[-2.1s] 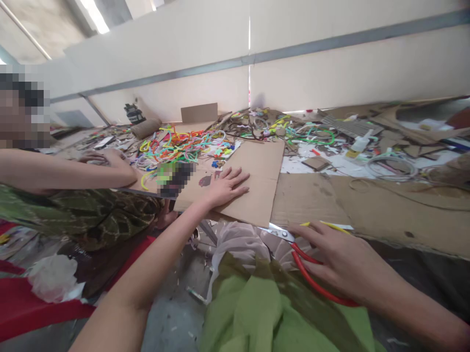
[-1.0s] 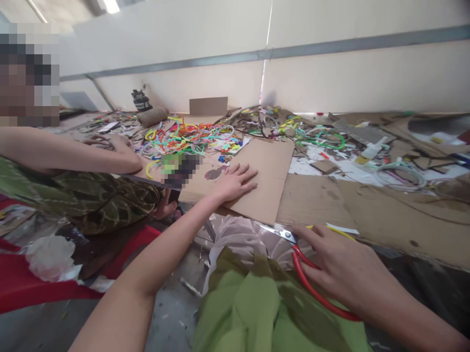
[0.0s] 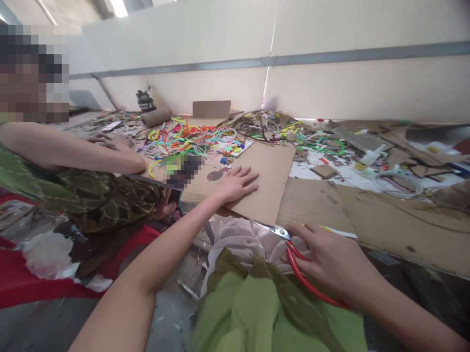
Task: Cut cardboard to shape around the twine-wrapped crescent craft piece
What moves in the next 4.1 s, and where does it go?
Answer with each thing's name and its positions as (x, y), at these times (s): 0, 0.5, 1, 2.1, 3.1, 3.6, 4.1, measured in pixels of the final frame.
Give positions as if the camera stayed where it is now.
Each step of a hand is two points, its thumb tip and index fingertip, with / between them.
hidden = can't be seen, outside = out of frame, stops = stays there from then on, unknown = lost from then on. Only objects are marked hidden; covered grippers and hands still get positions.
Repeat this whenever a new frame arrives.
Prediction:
scissors with red and yellow handles: (291, 241) (289, 240) (285, 238) (288, 236) (296, 242) (330, 239) (312, 227)
rectangular corrugated cardboard sheet: (261, 182) (261, 182) (261, 182) (264, 176) (267, 172) (267, 170) (269, 169)
left hand: (257, 187)/(258, 175) (257, 186)/(258, 175) (257, 186)/(257, 174) (257, 222)/(270, 203) (259, 210)/(269, 204) (267, 209)/(269, 200) (257, 204)/(263, 199)
right hand: (295, 248)/(285, 234) (294, 246)/(287, 234) (290, 242)/(284, 232) (286, 241)/(282, 232) (291, 250)/(287, 240) (325, 249)/(318, 236) (304, 235)/(302, 225)

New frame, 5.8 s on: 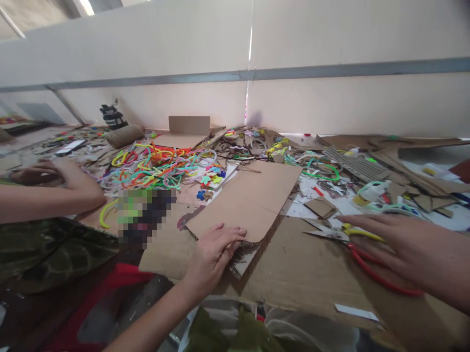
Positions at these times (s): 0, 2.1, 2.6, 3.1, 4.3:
scissors with red and yellow handles: (348, 241) (343, 218) stops
rectangular corrugated cardboard sheet: (248, 202) (290, 156) (293, 161) (300, 162) (288, 163)
left hand: (236, 241)/(246, 241) (268, 181)/(273, 182) (266, 181)/(269, 175) (272, 182)/(273, 179) (261, 172)/(263, 164)
right hand: (351, 233)/(336, 223) (283, 155)/(283, 167) (270, 171)/(265, 168) (285, 155)/(282, 154) (300, 170)/(294, 167)

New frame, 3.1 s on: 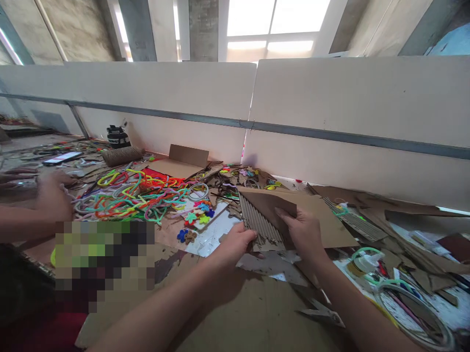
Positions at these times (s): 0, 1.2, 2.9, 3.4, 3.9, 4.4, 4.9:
rectangular corrugated cardboard sheet: (292, 219) (280, 218) (293, 227) (260, 207) (251, 198) (250, 196) (257, 202)
left hand: (262, 237)/(264, 233) (251, 224)/(255, 213) (266, 231)/(267, 225) (230, 210)/(229, 207) (228, 201)/(235, 201) unknown
right hand: (278, 207)/(274, 203) (292, 230)/(285, 224) (302, 197)/(302, 206) (285, 233)/(274, 207) (280, 211)/(273, 212) (263, 220)/(261, 221) (278, 210)/(281, 225)

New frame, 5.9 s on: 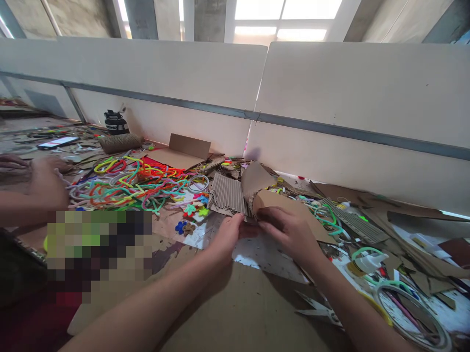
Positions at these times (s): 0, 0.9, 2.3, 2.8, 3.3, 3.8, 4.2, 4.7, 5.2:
rectangular corrugated cardboard sheet: (253, 199) (252, 198) (270, 202) (286, 193) (276, 220) (294, 231) (292, 230) (283, 258) (296, 257)
left hand: (247, 216)/(256, 223) (253, 221)/(259, 231) (256, 224)/(266, 239) (247, 215)/(254, 211) (239, 218)/(242, 209) (254, 237)/(263, 224) (255, 226)/(258, 224) (265, 234)/(264, 233) (272, 241)/(275, 235)
right hand: (261, 221)/(258, 216) (282, 207)/(279, 217) (299, 199)/(296, 202) (313, 195)/(310, 192) (299, 206)/(295, 206) (327, 191)/(328, 192) (326, 190)/(324, 187) (306, 194)/(304, 192) (324, 192)/(325, 191)

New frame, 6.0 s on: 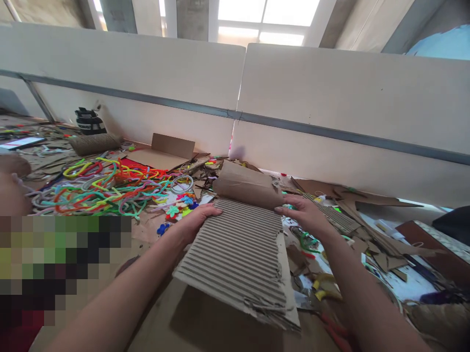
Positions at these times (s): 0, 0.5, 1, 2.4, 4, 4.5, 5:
rectangular corrugated cardboard sheet: (242, 240) (211, 199) (216, 188) (207, 186) (231, 183) (259, 224) (252, 233)
left hand: (222, 212)/(223, 212) (262, 239)/(262, 223) (237, 216)/(240, 224) (240, 218)/(241, 230) unknown
right hand: (275, 208)/(280, 211) (259, 205)/(263, 216) (272, 196)/(275, 204) (265, 200)/(267, 210) (293, 191)/(292, 183) unknown

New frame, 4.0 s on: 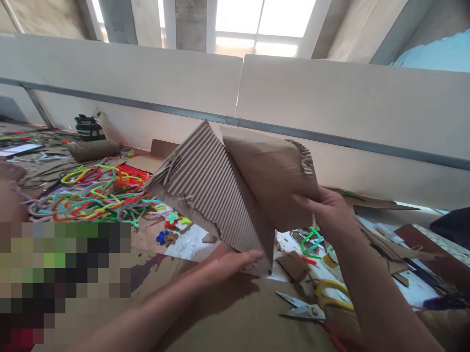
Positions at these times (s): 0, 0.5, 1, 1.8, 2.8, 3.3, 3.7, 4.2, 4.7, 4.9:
rectangular corrugated cardboard sheet: (231, 189) (260, 230) (253, 240) (260, 242) (266, 244) (264, 244) (266, 249) (270, 252) (272, 269) (273, 273)

